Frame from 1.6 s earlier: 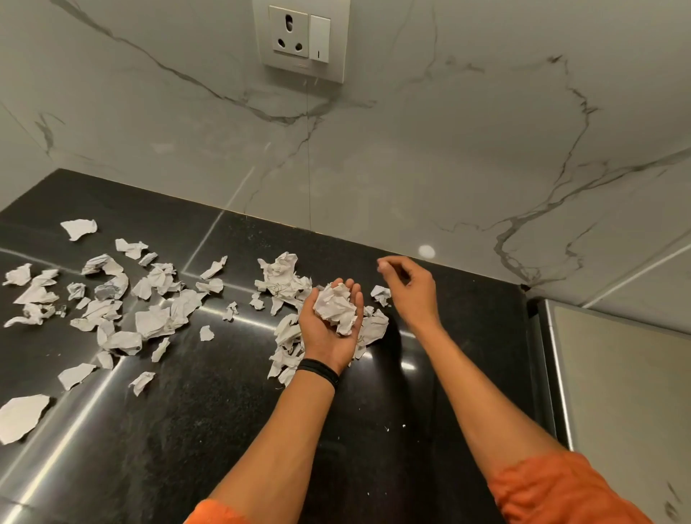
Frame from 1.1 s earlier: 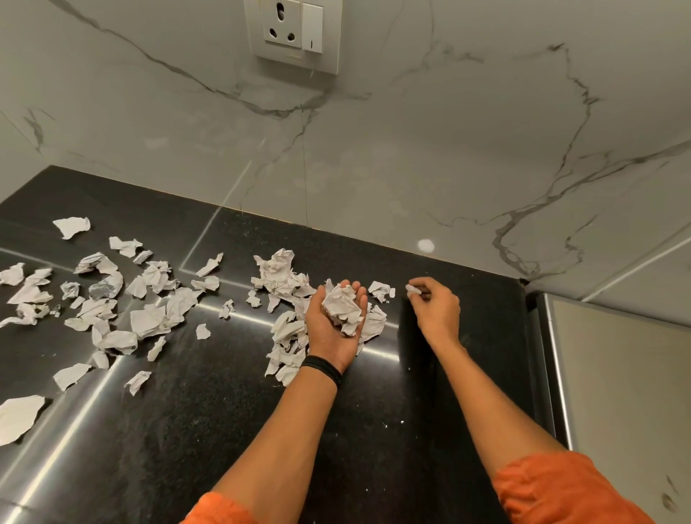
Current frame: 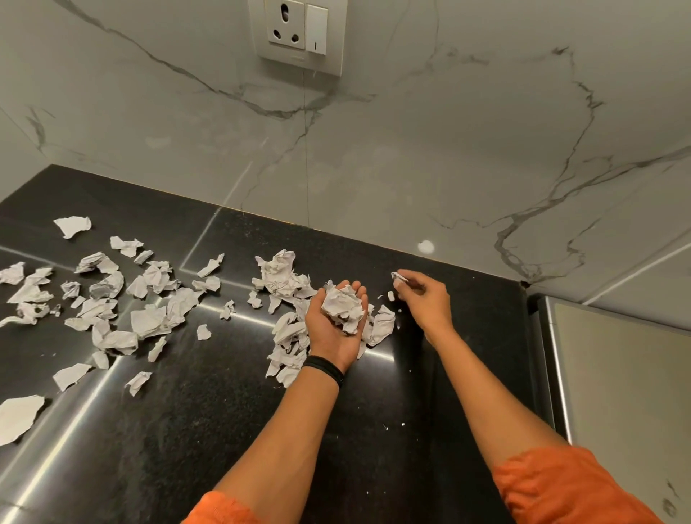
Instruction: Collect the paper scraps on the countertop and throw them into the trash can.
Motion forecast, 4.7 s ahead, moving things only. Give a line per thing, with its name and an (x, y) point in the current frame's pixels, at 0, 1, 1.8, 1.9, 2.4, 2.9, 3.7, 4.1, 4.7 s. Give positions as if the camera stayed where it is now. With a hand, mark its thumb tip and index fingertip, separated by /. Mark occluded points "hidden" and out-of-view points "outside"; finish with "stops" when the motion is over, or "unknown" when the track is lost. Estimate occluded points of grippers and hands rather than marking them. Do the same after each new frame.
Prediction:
bunch of crumpled white paper scraps: (343, 306) (333, 306) (343, 313) (340, 315) (329, 325) (340, 336) (333, 325) (341, 323) (334, 328)
large crumpled white paper scrap: (380, 324) (380, 324) (380, 324) (380, 324) (406, 315) hidden hidden hidden hidden
left hand: (329, 290)/(351, 285) (319, 296)/(340, 285) (329, 301)/(348, 287) (326, 305)/(347, 292) (313, 311)/(336, 301) (328, 319)/(352, 309) (310, 315)/(332, 305) (319, 310)/(339, 300) (310, 316)/(332, 305)
right hand: (398, 283)/(398, 270) (378, 294)/(373, 291) (373, 302)/(369, 293) (381, 310)/(382, 298) (420, 313)/(421, 296) (352, 327)/(352, 322) (370, 315)/(365, 301) (366, 305)/(367, 293) (362, 291)/(359, 287)

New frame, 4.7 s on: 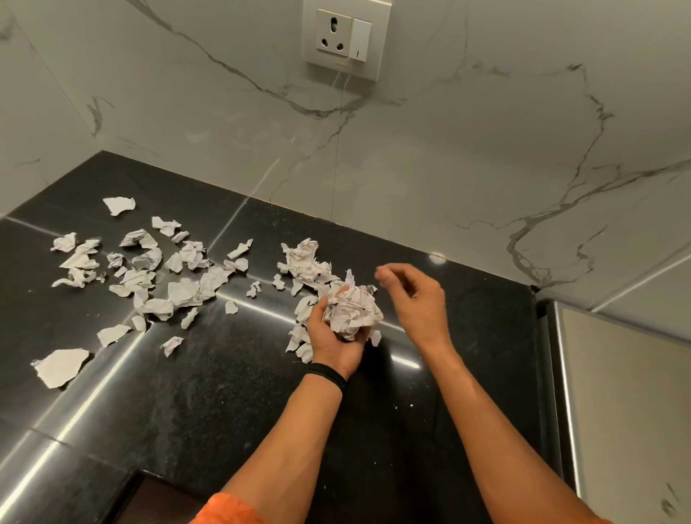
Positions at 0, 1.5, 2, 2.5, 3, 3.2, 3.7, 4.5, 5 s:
bunch of crumpled white paper scraps: (352, 310) (324, 321) (343, 314) (343, 314) (330, 316) (332, 316) (336, 316) (344, 333) (278, 521)
left hand: (331, 297)/(351, 290) (299, 308)/(321, 297) (317, 303)/(336, 293) (323, 304)/(341, 294) (308, 304)/(329, 293) (311, 302)/(331, 292) (312, 304)/(332, 294) (323, 318)/(345, 307) (247, 490)/(274, 473)
right hand: (383, 273)/(380, 269) (355, 344)/(358, 330) (389, 318)/(393, 303) (372, 298)/(368, 290) (375, 336)/(372, 313) (386, 334)/(383, 314) (387, 317)/(389, 302) (372, 313)/(362, 301) (277, 508)/(273, 480)

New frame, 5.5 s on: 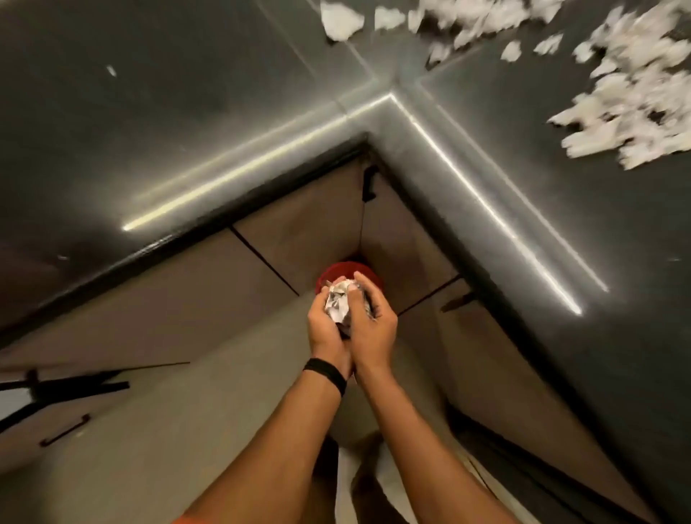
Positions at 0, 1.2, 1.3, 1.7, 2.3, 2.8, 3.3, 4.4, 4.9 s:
bunch of crumpled white paper scraps: hidden hidden hidden hidden hidden (634, 130) (636, 134) (552, 100) (518, 105)
left hand: (330, 293)/(351, 287) (326, 288)/(339, 287) (327, 284)/(342, 284) (348, 297)/(380, 288) (552, 194)/(586, 202) (585, 54)/(604, 68) (584, 53)/(596, 66) (553, 58)/(587, 71) (523, 62)/(543, 80)
right hand: (350, 291)/(353, 276) (351, 292)/(347, 289) (345, 286)/(347, 280) (394, 319)/(385, 299) (601, 245)/(591, 231) (628, 115)/(642, 115) (644, 139)/(673, 130) (621, 47)/(621, 47) (592, 112)/(590, 104)

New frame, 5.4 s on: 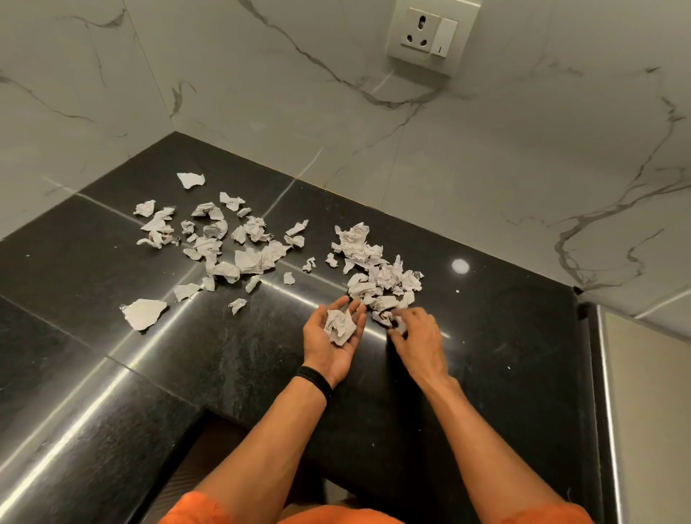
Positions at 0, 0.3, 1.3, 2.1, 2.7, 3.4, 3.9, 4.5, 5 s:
bunch of crumpled white paper scraps: (339, 326) (346, 327) (346, 328) (354, 322) (348, 325) (361, 326) (349, 327) (353, 323) (334, 324)
left hand: (328, 308)/(350, 303) (339, 305)/(356, 304) (334, 307)/(350, 302) (348, 304)/(363, 297) (342, 306)/(356, 301) (353, 308)/(368, 304) (342, 310)/(356, 305) (345, 303)/(362, 299) (325, 306)/(343, 299)
right hand: (390, 330)/(392, 314) (398, 322)/(397, 315) (380, 306)/(382, 306) (366, 320)/(370, 311) (379, 330)/(380, 319) (374, 304)/(378, 302) (404, 299)/(410, 290) (382, 307)/(386, 296) (369, 317)/(366, 305)

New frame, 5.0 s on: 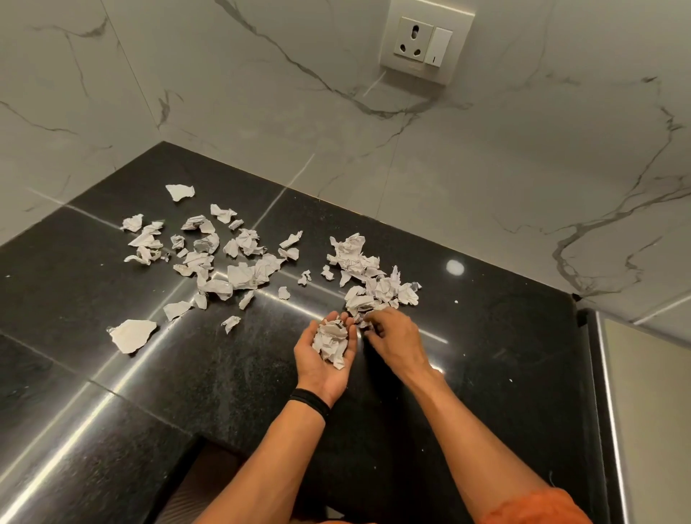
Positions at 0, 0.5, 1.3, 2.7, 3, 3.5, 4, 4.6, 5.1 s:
bunch of crumpled white paper scraps: (331, 341) (332, 340) (318, 336) (330, 328) (330, 330) (330, 335) stops
left hand: (322, 323)/(341, 314) (321, 321)/(340, 313) (304, 318)/(323, 310) (319, 312)/(339, 301) (319, 313)/(337, 305) (322, 318)/(340, 307) (328, 318)/(348, 307) (321, 320)/(343, 310) (322, 319)/(343, 310)
right hand: (368, 332)/(363, 320) (352, 326)/(347, 316) (336, 331)/(341, 323) (390, 326)/(387, 313) (380, 327)/(382, 316) (379, 330)/(379, 317) (351, 320)/(349, 314) (390, 311)/(388, 310) (367, 301)/(363, 293)

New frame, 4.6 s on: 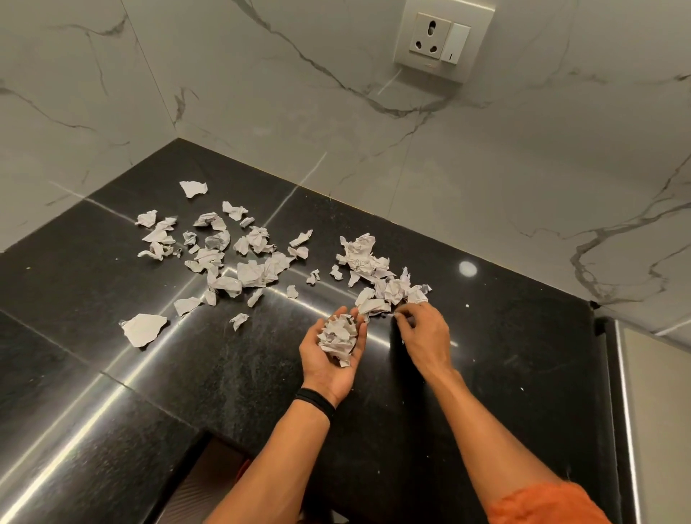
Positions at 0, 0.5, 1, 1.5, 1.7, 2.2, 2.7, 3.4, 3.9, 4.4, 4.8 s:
bunch of crumpled white paper scraps: (338, 338) (338, 338) (331, 340) (336, 337) (327, 337) (324, 333) (329, 332) (342, 320) (336, 326) (348, 318) (344, 323)
folded white paper scrap: (365, 297) (366, 300) (376, 291) (336, 326) hidden hidden hidden hidden hidden hidden hidden
left hand: (329, 321)/(351, 311) (329, 320)/(351, 311) (319, 324)/(340, 315) (327, 317)/(347, 310) (316, 319)/(339, 310) (312, 315)/(334, 308) (319, 315)/(342, 308) (332, 303)/(356, 296) (325, 309)/(349, 302) (335, 306)/(359, 297) (334, 311)/(355, 299)
right hand: (399, 314)/(397, 313) (376, 303)/(372, 294) (386, 296)/(383, 288) (350, 313)/(349, 312) (363, 298)/(358, 287) (361, 304)/(361, 298) (374, 292)/(369, 283) (366, 278)/(363, 275) (380, 314)/(377, 309) (382, 306)/(378, 299) (403, 344)/(401, 331)

